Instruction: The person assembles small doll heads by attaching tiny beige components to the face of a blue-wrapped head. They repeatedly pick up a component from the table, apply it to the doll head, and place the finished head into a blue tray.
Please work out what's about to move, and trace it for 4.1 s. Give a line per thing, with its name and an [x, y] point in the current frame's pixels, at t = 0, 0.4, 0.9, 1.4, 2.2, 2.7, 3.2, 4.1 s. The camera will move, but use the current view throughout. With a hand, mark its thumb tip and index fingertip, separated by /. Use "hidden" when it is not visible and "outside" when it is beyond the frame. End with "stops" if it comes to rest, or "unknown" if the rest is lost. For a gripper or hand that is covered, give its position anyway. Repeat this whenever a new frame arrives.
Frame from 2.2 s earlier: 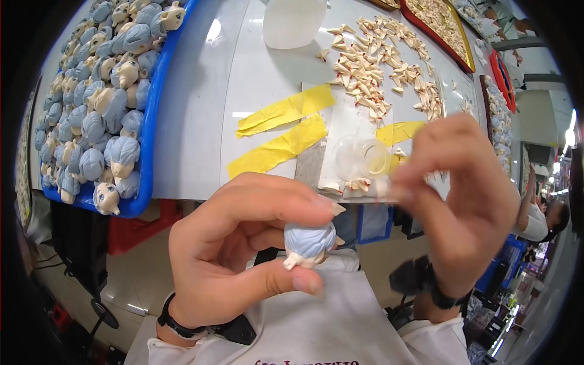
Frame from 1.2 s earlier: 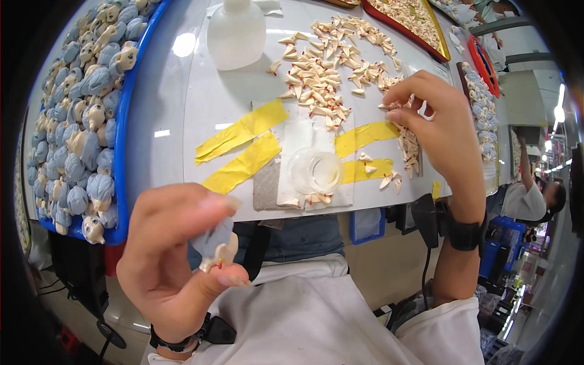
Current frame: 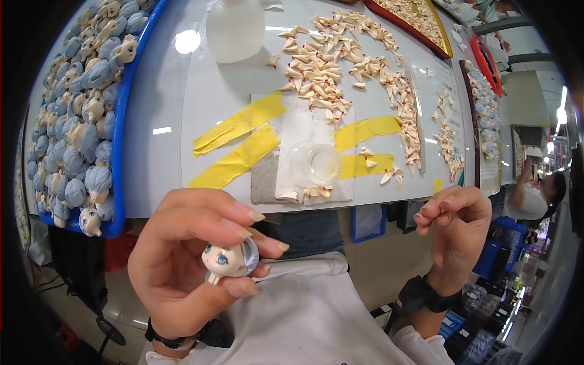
blue-haired doll head: [230, 258] [231, 258] [238, 249] [267, 259] [279, 261] [279, 277] [279, 270] [494, 154]
small beige doll ear: hidden hidden [214, 244] [241, 258] hidden hidden hidden hidden
small beige doll ear: [422, 215] [399, 162] [331, 172] [294, 253] [301, 278] [299, 284] [303, 270] hidden
left hand: [274, 307]/[225, 218] [260, 305]/[220, 215] [275, 303]/[232, 206] [296, 302]/[250, 221] [295, 329]/[257, 270] [294, 322]/[256, 257] [299, 311]/[253, 261] unknown
right hand: [439, 218]/[445, 203] [392, 173]/[414, 159] [363, 171]/[358, 163] [306, 254]/[320, 254] [298, 269]/[318, 277] [304, 263]/[321, 274] [309, 291]/[333, 247] [482, 146]/[485, 131]

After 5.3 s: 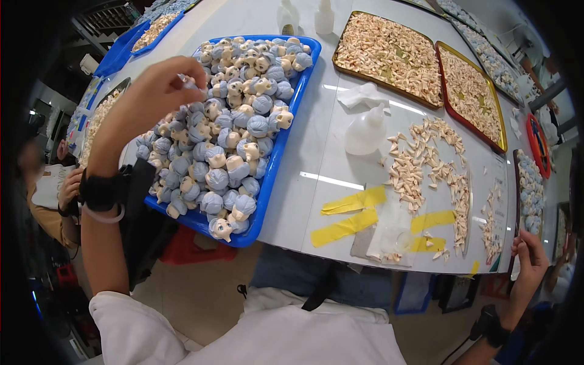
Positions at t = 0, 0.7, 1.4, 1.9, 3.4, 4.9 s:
blue-haired doll head: [190, 84] [328, 272] [333, 272] [349, 271] [340, 273] [347, 288]
small beige doll ear: hidden [473, 238] [413, 240] [427, 272] [355, 268] [334, 285]
small beige doll ear: hidden hidden hidden hidden [457, 209] [476, 269]
left hand: [197, 93]/[198, 85] [318, 277]/[320, 254] [332, 283]/[327, 258] [361, 294]/[353, 257] [357, 304]/[339, 257] [355, 312]/[356, 274]
right hand: [520, 246]/[522, 235] [475, 242]/[483, 232] [428, 240]/[429, 230] [414, 279]/[436, 263] [464, 213]/[467, 205] [474, 271]/[479, 263]

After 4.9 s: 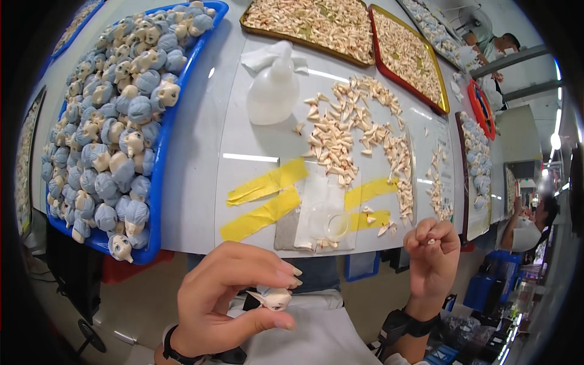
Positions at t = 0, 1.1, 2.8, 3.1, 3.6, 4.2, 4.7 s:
blue-haired doll head: [276, 298] [283, 291] [265, 291] [284, 290] [294, 296] [469, 199] [476, 192]
small beige doll ear: [257, 297] hidden [244, 289] hidden hidden hidden hidden
small beige doll ear: [432, 242] [423, 260] [344, 217] [343, 231] [307, 295] hidden hidden
left hand: [294, 323]/[281, 281] [292, 324]/[276, 306] [285, 331]/[264, 266] [309, 334]/[275, 259] [312, 341]/[281, 274] [265, 292]/[226, 253] [46, 114]/[53, 85]
right hand: [431, 246]/[433, 235] [431, 258]/[430, 257] [362, 223]/[367, 219] [363, 232]/[365, 235] [328, 285]/[329, 289] [469, 200]/[470, 185] [465, 183]/[468, 169]

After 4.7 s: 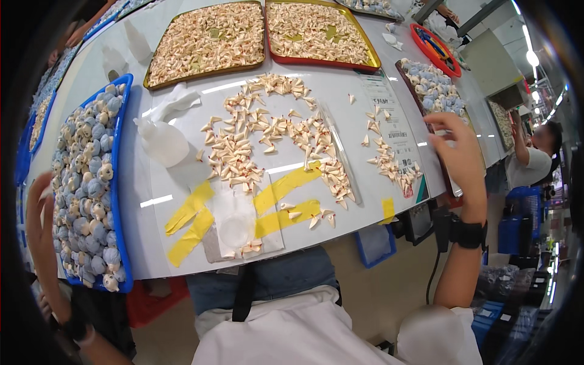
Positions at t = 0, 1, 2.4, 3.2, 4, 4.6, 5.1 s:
blue-haired doll head: hidden hidden [195, 283] [216, 294] [206, 286] [197, 282] [199, 291]
small beige doll ear: hidden hidden [275, 228] [230, 297] [216, 288] [197, 286] [194, 286]
small beige doll ear: hidden hidden hidden hidden [332, 172] [352, 227] [305, 220]
left hand: [48, 200]/[46, 179] [68, 198]/[63, 188] [202, 313]/[196, 261] [234, 323]/[214, 277] [232, 309]/[200, 268] [217, 302]/[189, 268] [220, 327]/[195, 292]
right hand: [433, 138]/[432, 122] [408, 127]/[409, 122] [296, 217]/[281, 213] [246, 289]/[234, 285] [347, 174]/[346, 166] [353, 224]/[353, 205] [301, 232]/[310, 208]

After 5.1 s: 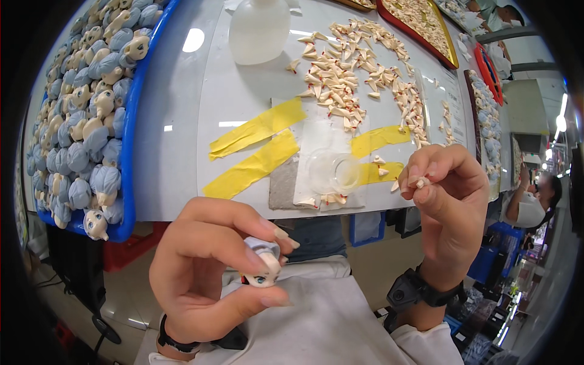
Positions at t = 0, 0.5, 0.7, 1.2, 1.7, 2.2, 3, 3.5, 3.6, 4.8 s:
blue-haired doll head: [261, 263] [276, 264] [285, 261] [298, 270] [307, 268] [494, 163] hidden hidden hidden hidden
small beige doll ear: [255, 255] [252, 256] [259, 257] [271, 277] [283, 272] hidden hidden hidden hidden hidden
small beige doll ear: [422, 182] [355, 180] [353, 177] [320, 268] [323, 268] hidden hidden hidden hidden hidden
left hand: [295, 318]/[254, 264] [310, 313]/[283, 234] [316, 309]/[283, 228] [309, 314]/[275, 241] [322, 299]/[299, 240] [121, 208]/[87, 145] [46, 140]/[48, 117] [33, 144]/[35, 124] unknown
right hand: [413, 194]/[429, 171] [386, 180]/[384, 174] [377, 185]/[383, 178] [332, 260]/[349, 268] [337, 273]/[355, 267] [488, 162]/[488, 151] [457, 141]/[459, 137] [466, 143]/[467, 142] [467, 146]/[468, 144] [475, 150]/[478, 144]

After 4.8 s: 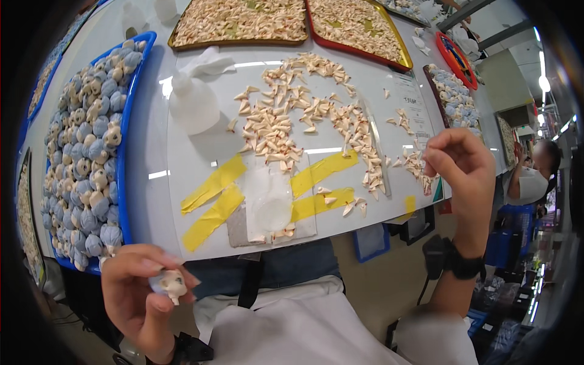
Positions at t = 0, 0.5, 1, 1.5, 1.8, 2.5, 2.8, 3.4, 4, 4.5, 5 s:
blue-haired doll head: [170, 283] [218, 270] [229, 272] [256, 281] [261, 287] [207, 260] [201, 263] [226, 272] [220, 268] [232, 286] [241, 286]
small beige doll ear: [426, 157] [360, 188] [293, 212] [264, 292] [269, 294] [214, 269] [199, 270] [202, 267] [205, 265] [214, 285] hidden
small beige doll ear: hidden hidden hidden hidden hidden [354, 147] [379, 130] [345, 196] [297, 209] [253, 289] [261, 291]
left hand: [163, 301]/[155, 261] [225, 295]/[211, 239] [251, 317]/[225, 250] [278, 317]/[247, 261] [284, 306]/[250, 266] [239, 281]/[199, 240] [237, 294]/[194, 238] [255, 305]/[220, 268] [237, 292]/[224, 247] [248, 324]/[222, 260] [275, 312]/[236, 266]
right hand: [431, 154]/[433, 147] [354, 192]/[373, 178] [320, 197]/[308, 193] [271, 282]/[273, 286] [279, 274]/[273, 284] [365, 144]/[369, 136] [389, 138]/[392, 131] [350, 201]/[358, 185] [322, 211]/[311, 206] [261, 288]/[264, 286] [266, 306]/[277, 266]

